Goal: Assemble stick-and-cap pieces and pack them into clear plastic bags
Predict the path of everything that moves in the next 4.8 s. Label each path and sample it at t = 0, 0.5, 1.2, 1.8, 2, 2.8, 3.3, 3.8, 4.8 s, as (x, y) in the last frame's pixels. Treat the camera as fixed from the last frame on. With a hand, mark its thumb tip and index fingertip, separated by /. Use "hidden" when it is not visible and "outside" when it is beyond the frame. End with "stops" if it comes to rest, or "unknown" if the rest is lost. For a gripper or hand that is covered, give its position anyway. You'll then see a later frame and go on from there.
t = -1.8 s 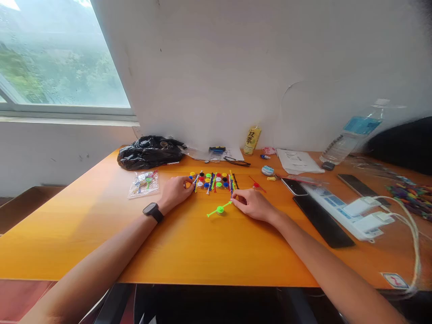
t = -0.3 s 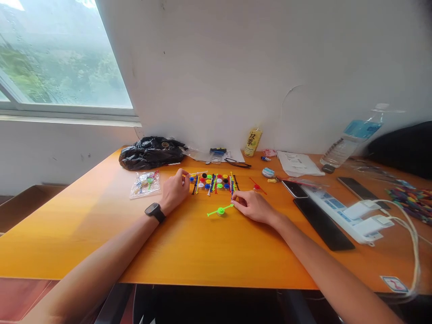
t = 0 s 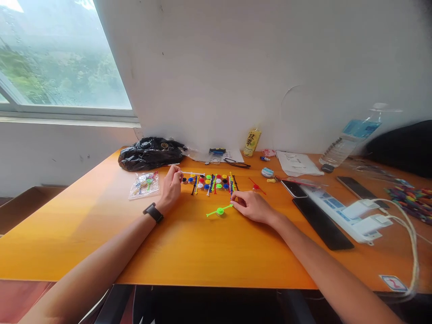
green arrow stick with green cap: (220, 211) (220, 211) (250, 197) (263, 198) stops
white arrow stick: (188, 173) (189, 171) (215, 206) (220, 209) (224, 202) (224, 199) (221, 201) stops
white round cap: hidden (182, 179) (195, 189) (209, 200) (217, 202) (219, 210) stops
left hand: (180, 171)/(180, 175) (186, 172)/(183, 177) (215, 190)/(209, 198) (220, 199)/(217, 203) (223, 213)/(229, 196) (221, 213)/(224, 194) (215, 204)/(216, 206) stops
right hand: (233, 203)/(234, 204) (228, 203)/(225, 198) (256, 199)/(250, 199) (217, 218)/(226, 219) (224, 203)/(227, 212) (233, 200)/(229, 199) (230, 204)/(226, 200) (229, 204)/(225, 203) (227, 208)/(225, 210)

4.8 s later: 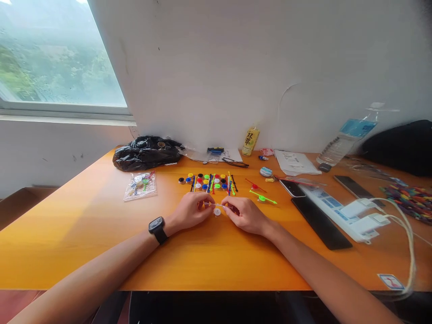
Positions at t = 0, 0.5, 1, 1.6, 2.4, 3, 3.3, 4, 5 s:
left hand: (212, 206)/(213, 208) (212, 207)/(213, 209) (213, 207)/(213, 209) (212, 207)/(213, 209) (212, 207)/(213, 210) (213, 209)/(212, 213) (217, 211)/(212, 215) (220, 212)/(215, 216) (218, 207)/(213, 212)

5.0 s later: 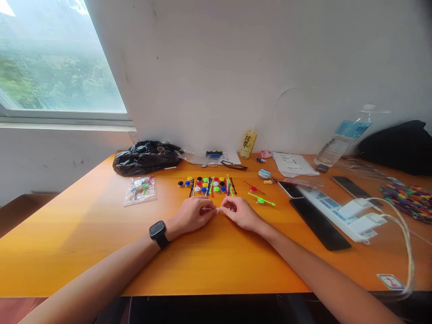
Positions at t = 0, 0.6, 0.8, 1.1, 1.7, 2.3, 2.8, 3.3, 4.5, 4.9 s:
white arrow stick: (217, 209) (217, 210) (217, 210) (215, 210) (215, 210) (215, 210) (216, 210) (215, 211) (249, 182) (252, 184)
left hand: (217, 210)/(213, 215) (215, 210)/(210, 216) (216, 208)/(214, 207) (206, 193)/(209, 196) (192, 184)/(194, 181) (187, 186)/(192, 181) (187, 188)/(193, 182) (187, 188)/(193, 183) (189, 187)/(191, 178) (191, 185)/(191, 182)
right hand: (219, 209)/(222, 212) (219, 209)/(222, 212) (222, 202)/(223, 204) (229, 190)/(229, 204) (230, 194)/(232, 201) (228, 197)/(227, 199) (218, 239)/(210, 198) (214, 234)/(206, 199) (245, 193)/(245, 184) (241, 193)/(244, 182)

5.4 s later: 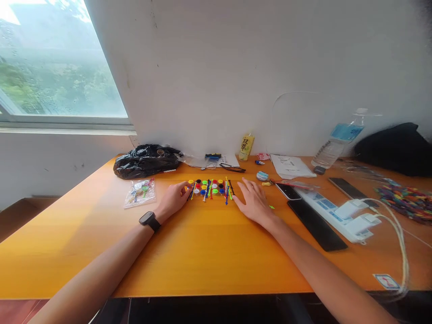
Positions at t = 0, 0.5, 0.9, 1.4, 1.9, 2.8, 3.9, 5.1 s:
black arrow stick: (190, 193) (191, 193) (191, 193) (192, 190) (224, 221) (216, 203) (216, 215) (217, 217)
left hand: (192, 189)/(192, 191) (191, 192)/(192, 193) (191, 190)/(191, 191) (194, 187)/(194, 187) (216, 214)/(219, 216) (215, 228)/(219, 206) (217, 218)/(213, 220) (218, 220)/(214, 224)
right hand: (236, 195)/(238, 183) (233, 198)/(234, 187) (232, 196)/(233, 188) (230, 195)/(232, 188) (217, 219)/(210, 205) (225, 205)/(220, 209) (220, 216)/(218, 212) (220, 220)/(226, 222)

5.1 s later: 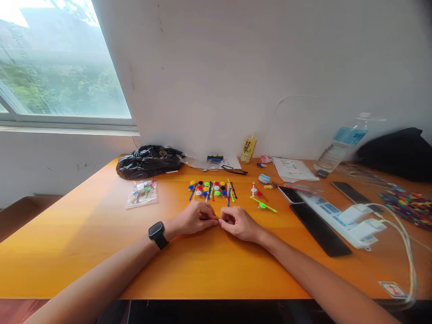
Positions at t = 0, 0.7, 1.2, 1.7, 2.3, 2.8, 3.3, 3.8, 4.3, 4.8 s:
black arrow stick: (219, 220) (221, 231) (221, 231) (221, 231) (221, 231) (221, 231) (221, 231) (221, 231) (216, 227) (223, 236)
left hand: (220, 223)/(216, 226) (214, 206)/(215, 201) (210, 200)/(212, 200) (205, 195)/(209, 197) (212, 204)/(213, 208) (212, 203)/(212, 209) (212, 203)/(212, 209) (200, 192)/(202, 191) (191, 189)/(195, 181) (197, 191)/(199, 183)
right hand: (221, 222)/(227, 224) (221, 207)/(235, 220) (222, 205)/(223, 210) (229, 195)/(226, 211) (227, 198)/(225, 210) (224, 202)/(225, 212) (219, 215)/(222, 217) (219, 211)/(223, 216) (218, 232)/(216, 221) (219, 247)/(204, 229)

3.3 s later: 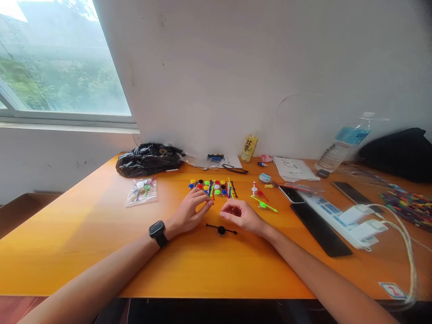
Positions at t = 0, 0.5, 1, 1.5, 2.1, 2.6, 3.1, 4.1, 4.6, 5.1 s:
black arrow stick: (221, 229) (221, 229) (217, 226) (224, 235) (225, 209) hidden hidden (262, 197) stops
blue arrow stick: (194, 192) (194, 192) (194, 192) (194, 192) (194, 192) (194, 192) (194, 192) (194, 190) (192, 187) (212, 199)
blue round cap: (191, 185) (191, 185) (191, 185) (191, 185) (191, 185) (193, 188) (191, 189) (187, 189) (185, 188) (206, 201)
left hand: (212, 202)/(212, 208) (201, 190)/(202, 190) (191, 187)/(196, 179) (197, 190)/(200, 181) (192, 188)/(197, 184) (194, 190)/(196, 186) (192, 191)/(194, 187) (192, 189)/(194, 188) (190, 188)/(191, 190) (210, 201)/(213, 203)
right hand: (220, 214)/(222, 216) (220, 210)/(223, 215) (219, 231)/(216, 220) (219, 246)/(205, 227) (229, 207)/(220, 208) (256, 193)/(251, 189) (254, 193)/(250, 185) (233, 197)/(232, 203) (232, 199)/(232, 207) (228, 205)/(223, 197)

